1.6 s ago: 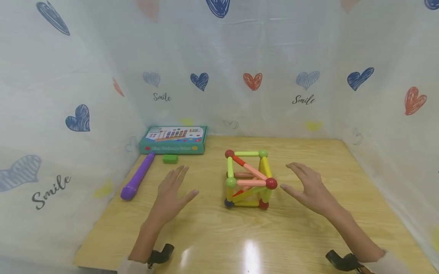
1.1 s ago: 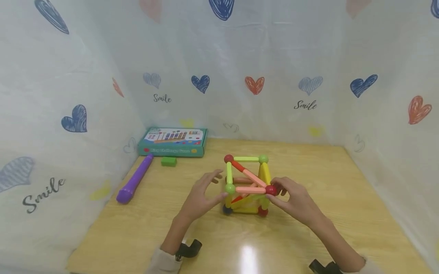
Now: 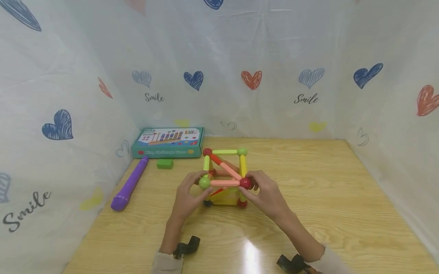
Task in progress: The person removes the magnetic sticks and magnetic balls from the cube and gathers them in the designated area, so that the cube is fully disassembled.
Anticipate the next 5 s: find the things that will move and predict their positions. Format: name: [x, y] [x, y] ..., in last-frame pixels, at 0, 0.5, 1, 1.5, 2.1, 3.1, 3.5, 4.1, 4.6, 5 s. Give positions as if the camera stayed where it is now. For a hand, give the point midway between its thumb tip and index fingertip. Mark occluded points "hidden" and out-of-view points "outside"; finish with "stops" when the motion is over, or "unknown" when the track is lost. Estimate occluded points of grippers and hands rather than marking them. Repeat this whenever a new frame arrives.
red magnetic ball: [246, 183] [237, 181] [237, 181] [237, 181] [238, 182] [250, 184] [270, 173] [269, 161] [273, 158] [265, 146]
short lime-green magnetic stick: hidden hidden hidden hidden hidden [237, 186] [257, 171] [261, 163] stops
long lime-green magnetic stick: [243, 196] hidden hidden hidden hidden [237, 193] [237, 189] stops
right hand: [241, 187] [233, 184] [233, 185] [230, 184] [231, 185] [240, 189] [256, 174] [260, 164] [268, 159] [264, 149]

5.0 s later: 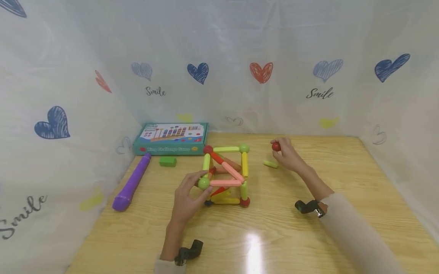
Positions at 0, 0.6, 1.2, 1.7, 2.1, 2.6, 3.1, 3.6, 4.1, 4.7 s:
red magnetic ball: [276, 146] [255, 140] stops
short lime-green magnetic stick: [270, 164] [270, 164] [270, 164] [270, 165] [273, 171] stops
long pink magnetic stick: [226, 183] [226, 183] [226, 183] [226, 183] [226, 183] [226, 183] [226, 183] [225, 182] [229, 189] [270, 156]
right hand: [272, 148] [254, 141] [256, 141] [272, 166] [275, 173] [270, 172] [240, 186] [232, 187] [237, 192] [273, 160]

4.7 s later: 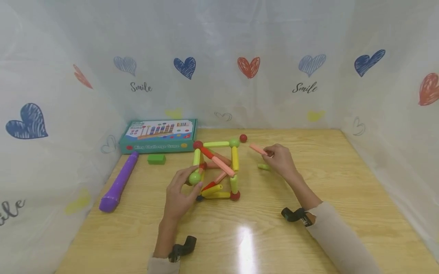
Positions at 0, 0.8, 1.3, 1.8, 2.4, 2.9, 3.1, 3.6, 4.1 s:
short lime-green magnetic stick: [264, 167] [264, 167] [254, 161] [257, 166] hidden hidden hidden [267, 172] hidden
long pink magnetic stick: [259, 150] [246, 154] [247, 154] [248, 160] [249, 160] [249, 167] [249, 162] [249, 163] [244, 161]
right hand: [262, 154] [245, 158] [253, 167] [253, 169] [252, 170] [255, 173] [256, 172] [265, 174] [245, 162]

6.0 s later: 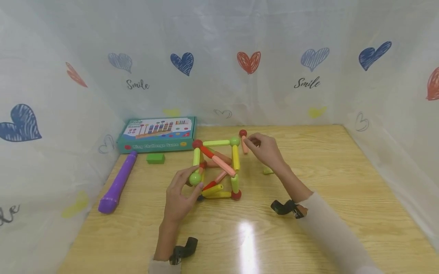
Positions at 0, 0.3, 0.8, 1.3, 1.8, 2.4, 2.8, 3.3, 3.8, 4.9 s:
long yellow magnetic stick: [236, 158] [237, 157] [248, 153] [261, 151] [262, 148] [256, 144] [252, 144] stops
right hand: [242, 142] [236, 165] [252, 162] [262, 154] [263, 152] [256, 150] [252, 149] [251, 147] [268, 170] [242, 181]

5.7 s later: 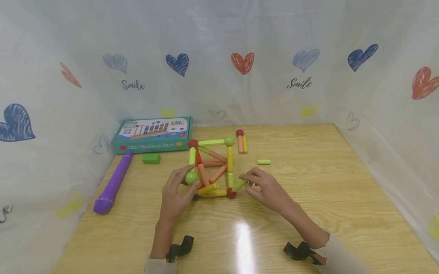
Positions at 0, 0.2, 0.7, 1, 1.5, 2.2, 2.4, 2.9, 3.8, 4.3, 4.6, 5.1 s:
long lime-green magnetic stick: [241, 184] [246, 189] [254, 185] [258, 154] [254, 143] [249, 144] stops
long yellow magnetic stick: [209, 189] [209, 189] [209, 189] [209, 189] [209, 189] [209, 189] [209, 189] [209, 189] [219, 202] [246, 171] [258, 156] [264, 146]
right hand: [241, 184] [251, 193] [258, 185] [260, 157] [257, 146] [250, 147] [251, 146] [222, 180] [223, 207] [252, 174] [262, 158] [264, 147]

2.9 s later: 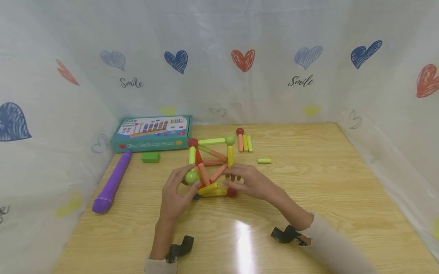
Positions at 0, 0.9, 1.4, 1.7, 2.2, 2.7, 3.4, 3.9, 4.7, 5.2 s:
long yellow magnetic stick: [209, 189] [219, 202] [246, 170] [258, 155] [265, 145] [260, 144] [255, 143] stops
right hand: [222, 179] [222, 207] [252, 174] [263, 158] [265, 146] [264, 147] [256, 149] [251, 148] [206, 173] [201, 175]

